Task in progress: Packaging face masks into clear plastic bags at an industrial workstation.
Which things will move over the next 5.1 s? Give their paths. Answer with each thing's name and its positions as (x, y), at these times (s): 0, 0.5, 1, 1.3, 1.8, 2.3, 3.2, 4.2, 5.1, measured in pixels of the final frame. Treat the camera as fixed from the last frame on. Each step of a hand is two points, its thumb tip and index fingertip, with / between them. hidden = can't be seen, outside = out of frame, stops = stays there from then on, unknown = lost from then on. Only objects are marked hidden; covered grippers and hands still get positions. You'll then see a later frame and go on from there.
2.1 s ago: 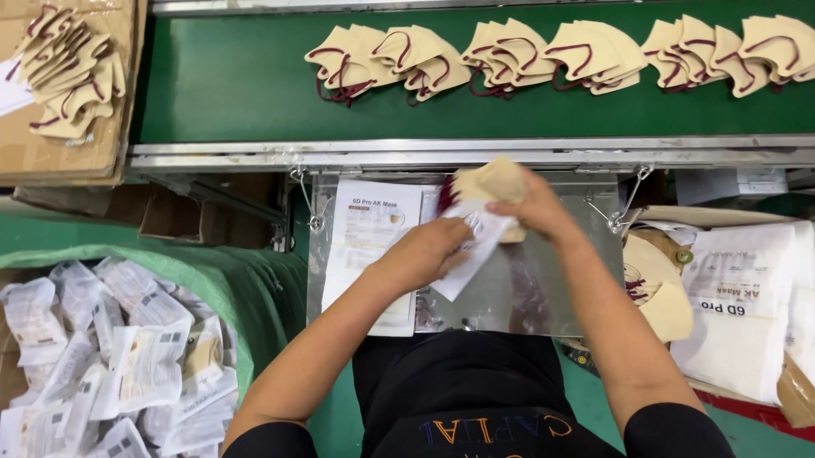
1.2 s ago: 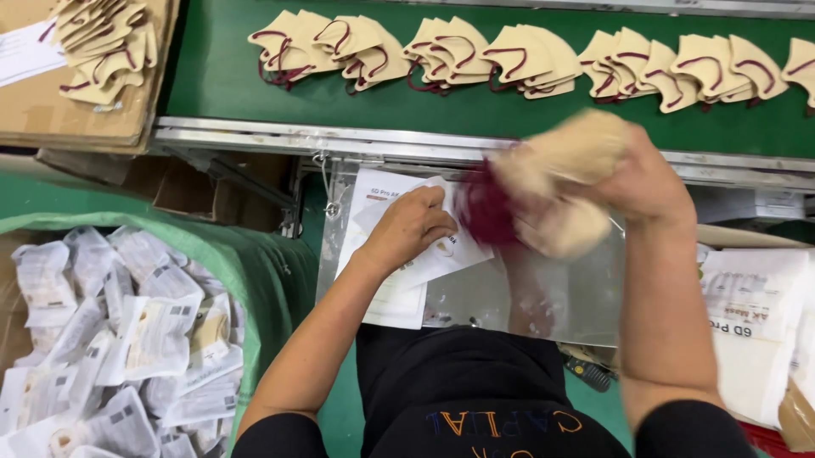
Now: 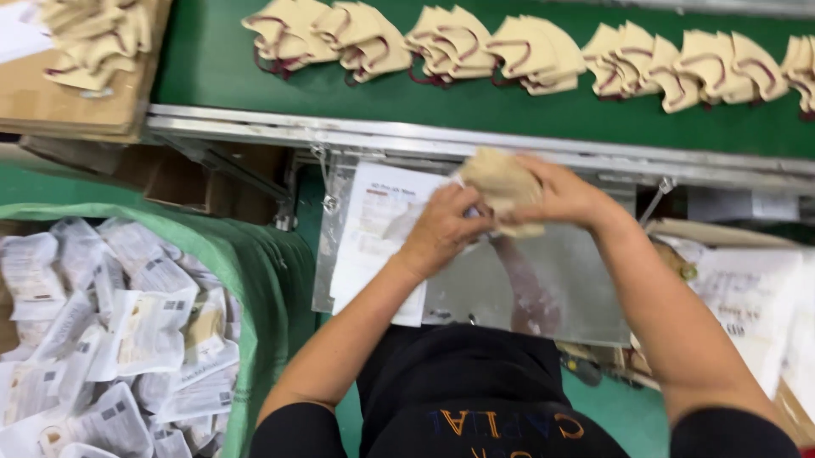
stack of beige masks with maroon loops: (500, 191) (647, 255) (698, 298) stops
printed plastic mask bag: (427, 223) (451, 231) stops
stack of beige masks with maroon loops: (427, 45) (427, 45) (427, 45) (379, 81) (340, 74) (308, 79) (428, 94) (460, 141) (512, 231)
left hand: (481, 231)/(489, 221) (415, 123)/(425, 111) (266, 43)/(220, 37) (244, 30)/(223, 58) (265, 44)/(255, 65) (273, 55)/(271, 64) (419, 91)/(404, 44) (336, 119)/(311, 94) (510, 251)/(531, 199)
right hand: (504, 211)/(496, 168) (674, 280)/(675, 254) (522, 102)/(561, 57) (463, 74)/(461, 58) (395, 58)/(401, 30) (354, 55)/(344, 22) (417, 84)/(427, 23) (449, 99)/(435, 99) (508, 258)/(535, 208)

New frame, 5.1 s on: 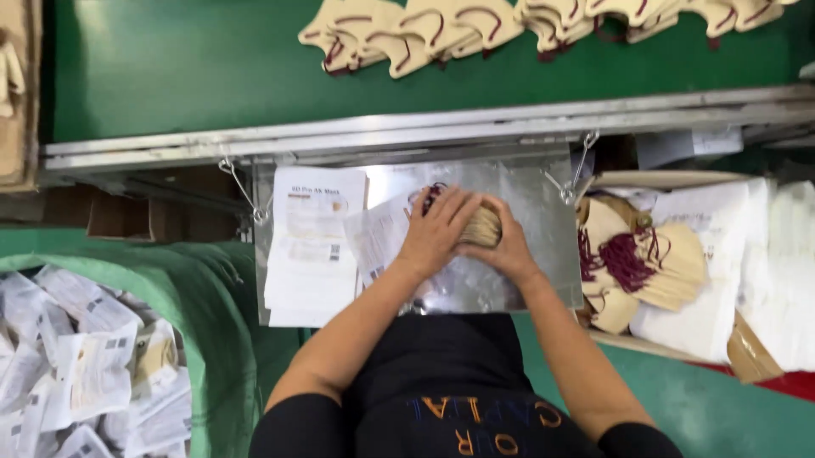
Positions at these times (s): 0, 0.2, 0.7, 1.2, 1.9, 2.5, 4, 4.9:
printed plastic mask bag: (379, 239) (379, 239) (416, 247) (433, 255) (397, 236) (379, 210) (415, 238) (413, 221)
stack of beige masks with maroon loops: (469, 223) (464, 228) (496, 210) (488, 219) (487, 177) (432, 165) (447, 186) (433, 211)
left hand: (463, 245)/(471, 190) (459, 258)/(477, 201) (439, 211)/(414, 177) (448, 215)/(443, 203) (416, 219)/(412, 210) (434, 224)/(431, 214) (421, 232)/(408, 195) (413, 196)/(411, 191)
right hand: (457, 254)/(477, 198) (447, 255)/(474, 204) (505, 213)/(513, 189) (478, 224)/(483, 187) (483, 192)/(490, 158) (439, 192)/(433, 147) (468, 219)/(448, 202) (432, 203)/(430, 176)

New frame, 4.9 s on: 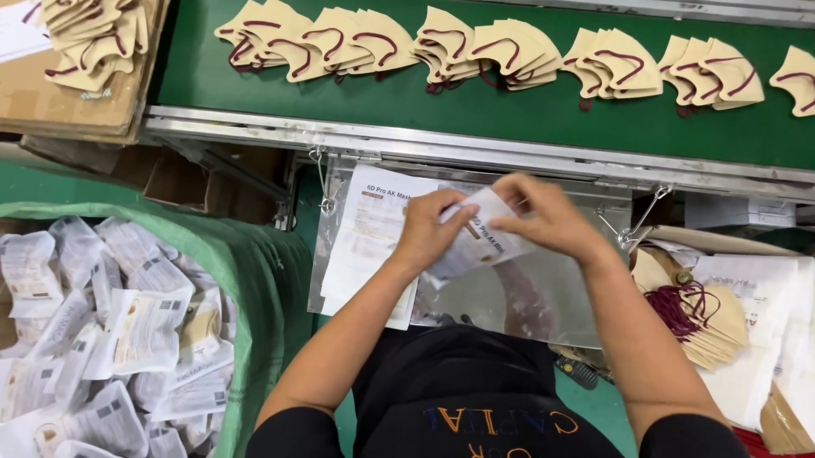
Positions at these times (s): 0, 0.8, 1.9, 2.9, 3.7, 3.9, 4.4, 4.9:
printed plastic mask bag: (478, 237) (460, 247) (547, 249) stops
stack of beige masks with maroon loops: (392, 46) (392, 46) (343, 49) (389, 62) (433, 63) (470, 144) (495, 249) (467, 270)
left hand: (474, 211)/(471, 207) (465, 202)/(461, 201) (296, 60)/(257, 63) (378, 87)/(361, 25) (376, 70)/(345, 19) (355, 115)/(333, 93) (470, 256)/(462, 183) (458, 282)/(464, 241)
right hand: (491, 222)/(492, 195) (494, 264)/(492, 257) (418, 38)/(425, 27) (410, 87)/outside (435, 54)/(425, 56) (457, 99)/(448, 105) (472, 240)/(477, 236) (463, 284)/(473, 244)

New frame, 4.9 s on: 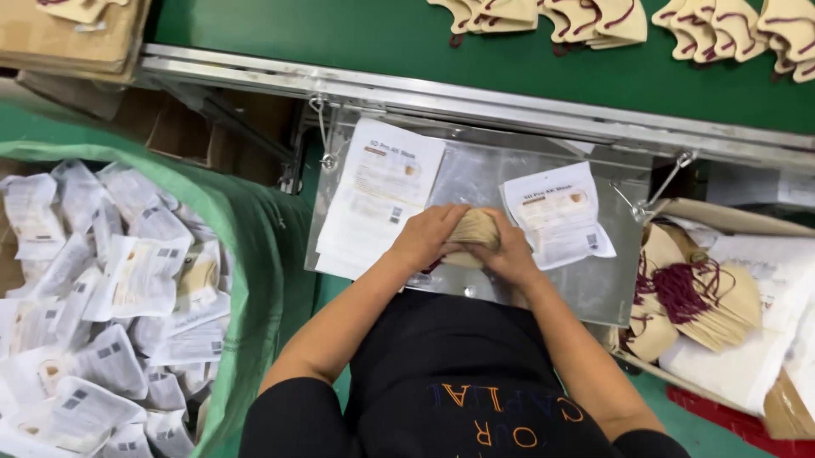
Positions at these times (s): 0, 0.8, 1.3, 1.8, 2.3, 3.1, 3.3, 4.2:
stack of beige masks with maroon loops: (469, 237) (393, 175) (462, 166) (514, 180) (495, 164) (491, 149) (491, 153) (497, 196)
printed plastic mask bag: (379, 197) (379, 197) (379, 197) (430, 190) (447, 201) (433, 188) (434, 193) (469, 223)
left hand: (461, 251)/(468, 209) (400, 233)/(396, 228) (310, 66)/(309, 58) (420, 174)/(424, 165) (452, 209)/(446, 198) (472, 196)/(475, 187) (477, 206)/(478, 197) (493, 215)/(478, 187)
right hand: (465, 253)/(477, 213) (411, 166)/(412, 145) (476, 158)/(484, 135) (520, 170)/(532, 147) (484, 177)/(488, 156) (487, 169)/(482, 129) (496, 162)/(485, 133) (506, 225)/(494, 208)

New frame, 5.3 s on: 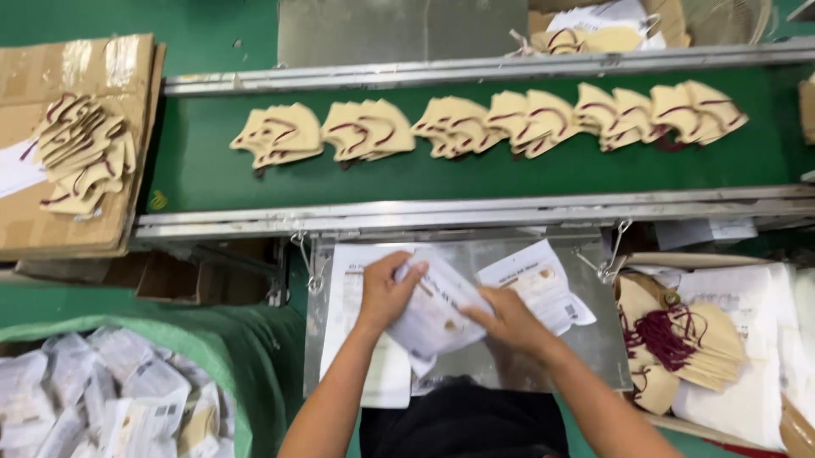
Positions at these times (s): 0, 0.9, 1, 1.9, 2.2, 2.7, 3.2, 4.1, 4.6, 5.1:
printed plastic mask bag: (436, 308) (457, 292) stops
stack of beige masks with maroon loops: (407, 130) (383, 129) (369, 137) (346, 150) (375, 154) (361, 173) (390, 168) (389, 164) (391, 186) (470, 263)
left hand: (427, 267)/(423, 266) (351, 220)/(348, 211) (296, 179)/(294, 177) (306, 149)/(298, 161) (344, 152)/(338, 142) (336, 152)/(343, 160) (401, 202)/(373, 141) (398, 206)/(385, 132) (396, 200)/(366, 119) (473, 319)/(462, 284)
right hand: (463, 311)/(462, 302) (491, 160)/(495, 134) (500, 148)/(491, 134) (385, 162)/(371, 143) (417, 175)/(403, 155) (371, 233)/(360, 181) (384, 201)/(391, 117) (379, 194)/(392, 136) (388, 178)/(389, 164) (482, 225)/(482, 227)

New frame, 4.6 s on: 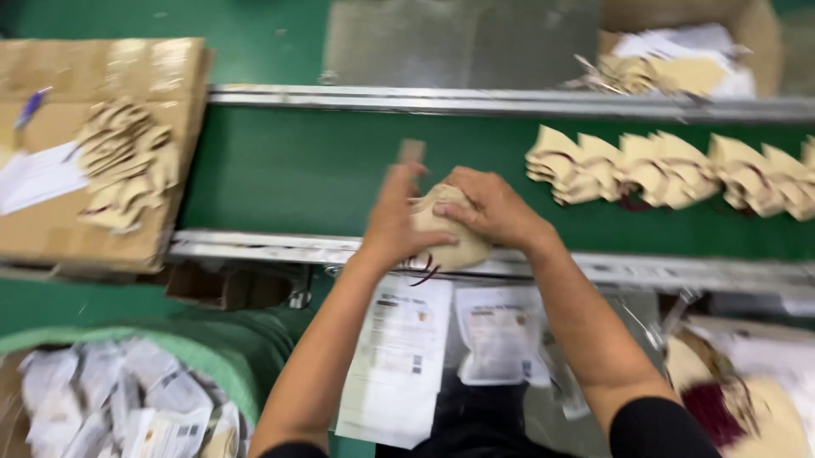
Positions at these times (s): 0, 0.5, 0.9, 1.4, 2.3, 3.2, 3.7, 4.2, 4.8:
stack of beige masks with maroon loops: (446, 229) (511, 302) (504, 376) (477, 377) (538, 316) (524, 347) (512, 329) (517, 312) (514, 348)
printed plastic mask bag: (397, 356) (397, 356) (397, 356) (397, 356) (442, 336) (468, 386) (455, 373) (484, 398) (498, 395)
left hand: (446, 238)/(426, 155) (507, 357)/(497, 318) (498, 406)/(499, 332) (473, 414)/(477, 354) (427, 319)/(438, 314) (481, 366)/(489, 357) (502, 375)/(501, 365) (517, 376)/(515, 355) (494, 391)/(487, 349)
right hand: (439, 212)/(440, 195) (532, 268)/(531, 269) (495, 401)/(506, 361) (460, 414)/(480, 346) (539, 322)/(546, 284) (549, 366)/(528, 326) (522, 364)/(504, 314) (536, 363)/(520, 335) (537, 390)/(523, 376)

